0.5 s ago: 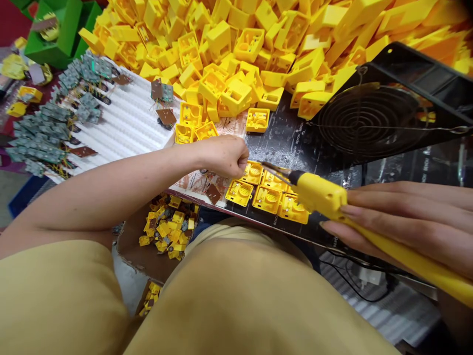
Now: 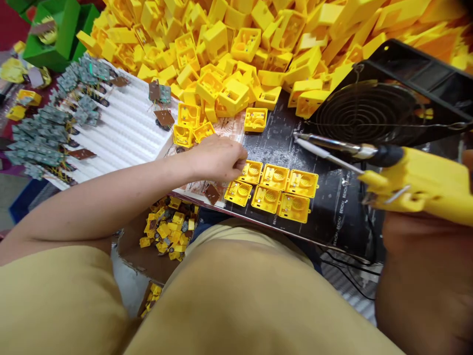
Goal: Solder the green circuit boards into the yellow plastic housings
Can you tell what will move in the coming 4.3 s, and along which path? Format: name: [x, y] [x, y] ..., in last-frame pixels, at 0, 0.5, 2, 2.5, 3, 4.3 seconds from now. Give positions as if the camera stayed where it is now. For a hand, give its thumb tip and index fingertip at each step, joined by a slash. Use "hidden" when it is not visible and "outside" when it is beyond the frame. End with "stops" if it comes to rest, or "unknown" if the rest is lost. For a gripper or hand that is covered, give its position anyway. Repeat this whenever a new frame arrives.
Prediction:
left hand: [233, 170]/[234, 173] [237, 164]/[239, 165] [211, 141]/[215, 140] [161, 126]/[166, 137] [206, 174]/[202, 176] [253, 161]/[252, 168]

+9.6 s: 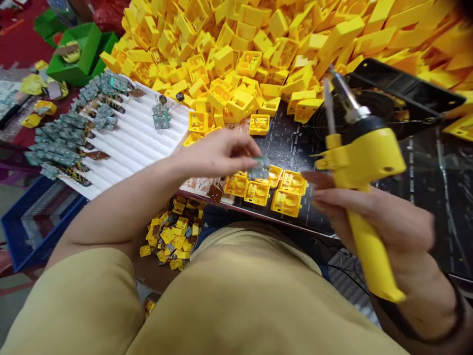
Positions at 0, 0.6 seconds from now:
yellow soldering gun: [364, 166] [380, 166]
green and brown circuit board: [318, 180] [295, 191]
left hand: [268, 167]/[253, 159] [285, 191]/[289, 174]
right hand: [296, 203]/[297, 194] [304, 197]/[323, 193]

